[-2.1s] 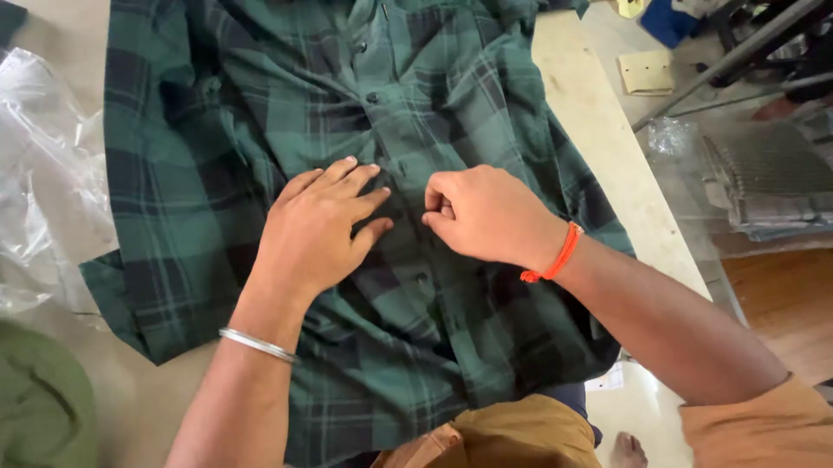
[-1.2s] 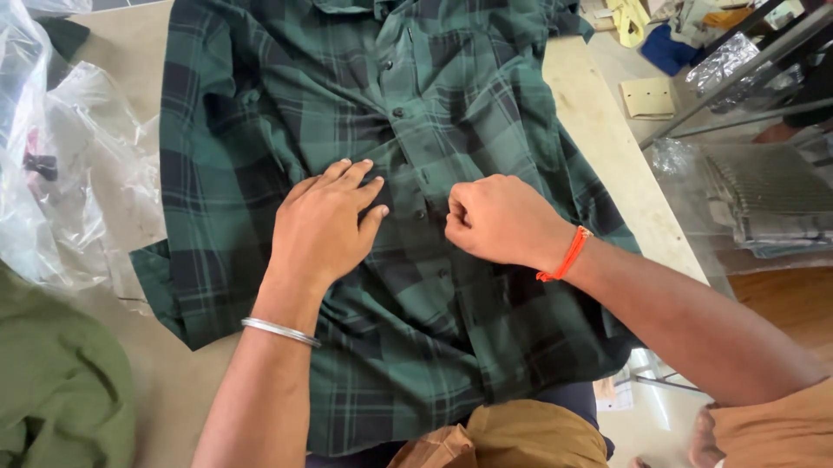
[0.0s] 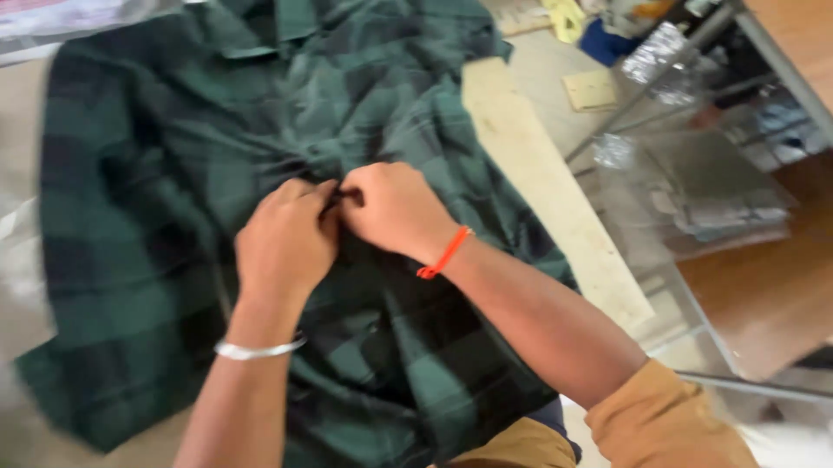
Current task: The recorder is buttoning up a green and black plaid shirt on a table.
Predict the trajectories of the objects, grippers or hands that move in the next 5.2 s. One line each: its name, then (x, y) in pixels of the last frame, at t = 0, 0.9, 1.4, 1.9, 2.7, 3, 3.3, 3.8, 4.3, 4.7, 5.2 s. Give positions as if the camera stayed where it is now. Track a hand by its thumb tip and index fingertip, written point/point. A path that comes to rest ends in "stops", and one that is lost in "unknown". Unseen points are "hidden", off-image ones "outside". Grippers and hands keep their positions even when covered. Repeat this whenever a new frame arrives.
green and black plaid shirt: (325, 214) (314, 211) (308, 210) stops
left hand: (331, 208)/(333, 186) (329, 203)/(320, 214) (333, 193)/(323, 205) (334, 193)/(329, 201) (328, 195)/(321, 208) (321, 189)/(318, 202) (314, 187)/(319, 198) (321, 200)/(320, 200) (320, 198)/(321, 207) (316, 201)/(323, 200) (317, 203)/(324, 199)
right hand: (344, 198)/(352, 198) (344, 207)/(355, 206) (344, 197)/(352, 196) (346, 204)/(351, 197) (339, 203)/(341, 192) (341, 196)/(337, 190) stops

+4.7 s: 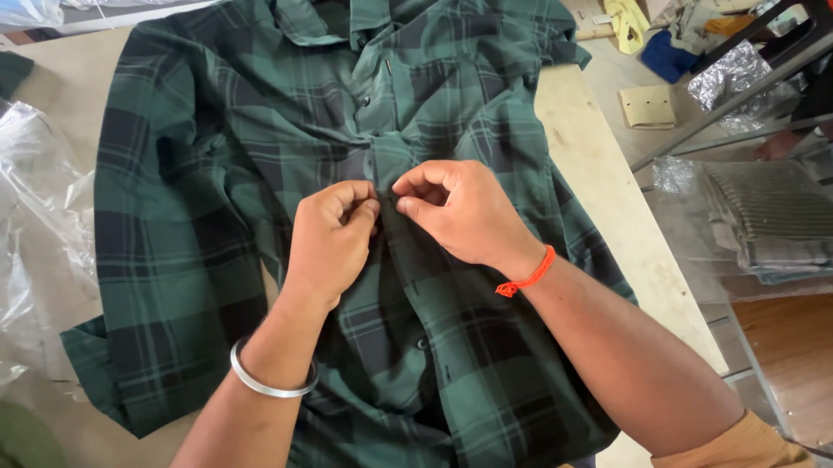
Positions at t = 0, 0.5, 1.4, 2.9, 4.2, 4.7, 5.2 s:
left hand: (375, 203)/(382, 203) (376, 206)/(383, 202) (382, 205)/(386, 193) (376, 209)/(386, 168) (384, 212)/(390, 175) (382, 208)/(380, 196) (380, 207)/(383, 196)

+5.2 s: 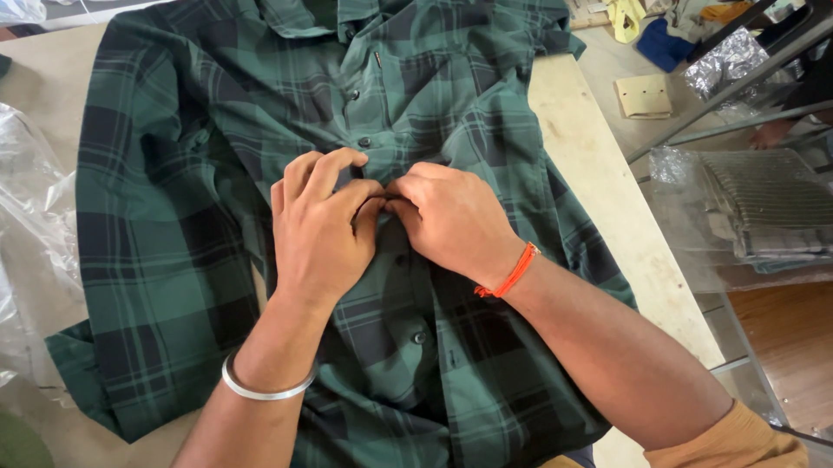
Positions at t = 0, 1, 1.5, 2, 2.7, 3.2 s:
right hand: (391, 205)/(398, 202) (400, 200)/(409, 200) (399, 201)/(412, 202) (395, 204)/(404, 197) (394, 205)/(406, 199) (395, 266)/(440, 256)

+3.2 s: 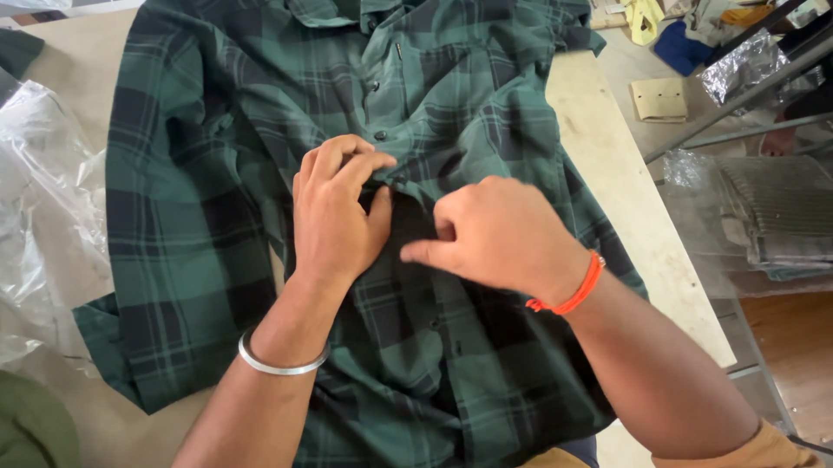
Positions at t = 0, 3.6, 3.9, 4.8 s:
green and black plaid shirt: (383, 200) (390, 248) (389, 256) (385, 214)
right hand: (411, 249)/(455, 241) (447, 365)/(488, 363) (462, 384)/(460, 319) (413, 304)/(443, 269)

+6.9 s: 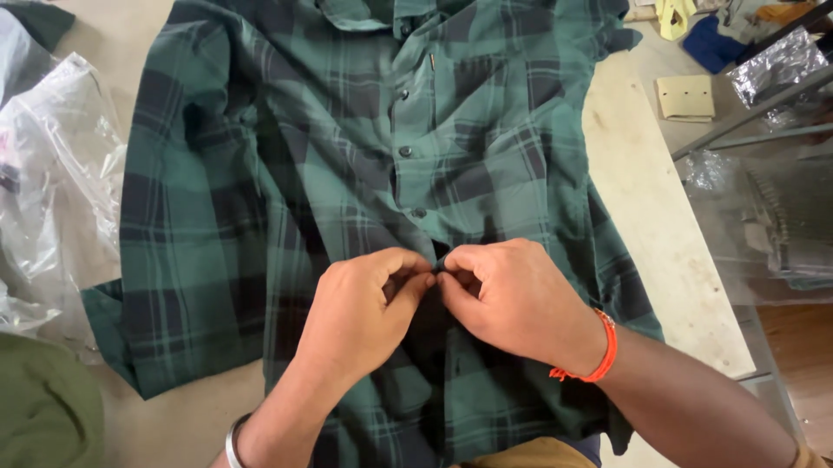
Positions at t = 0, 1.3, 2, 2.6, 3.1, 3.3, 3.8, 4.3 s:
green and black plaid shirt: (397, 218) (401, 225) (394, 231) (392, 227) (393, 229) (392, 230) (385, 234) (385, 236)
left hand: (429, 280)/(427, 272) (423, 296)/(441, 244) (418, 300)/(428, 222) (422, 305)/(436, 229) (418, 298)/(440, 227) (413, 295)/(435, 223) (418, 280)/(428, 218) (426, 280)/(429, 266)
right hand: (444, 283)/(451, 279) (441, 296)/(449, 285) (440, 297)/(445, 288) (444, 295)/(437, 287) (440, 304)/(447, 282) (442, 296)/(450, 278) (443, 292)/(445, 272) (441, 288)/(447, 272)

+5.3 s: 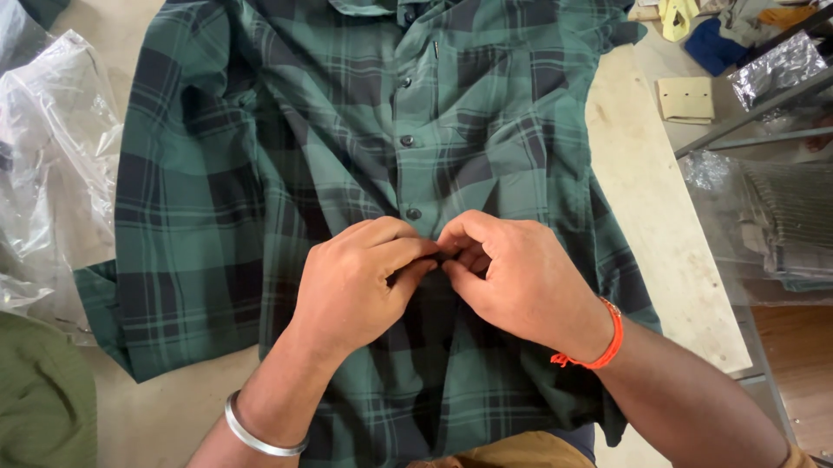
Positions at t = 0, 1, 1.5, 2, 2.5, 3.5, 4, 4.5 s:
left hand: (429, 263)/(431, 253) (430, 267)/(430, 256) (422, 263)/(428, 259) (429, 261)/(432, 229) (427, 263)/(429, 247) (421, 268)/(421, 259) (417, 262)/(423, 253) (417, 268)/(421, 260)
right hand: (448, 269)/(445, 251) (452, 253)/(446, 239) (450, 255)/(449, 238) (447, 258)/(443, 226) (439, 272)/(430, 219) (441, 273)/(432, 226) (437, 276)/(440, 258) (435, 278)/(442, 262)

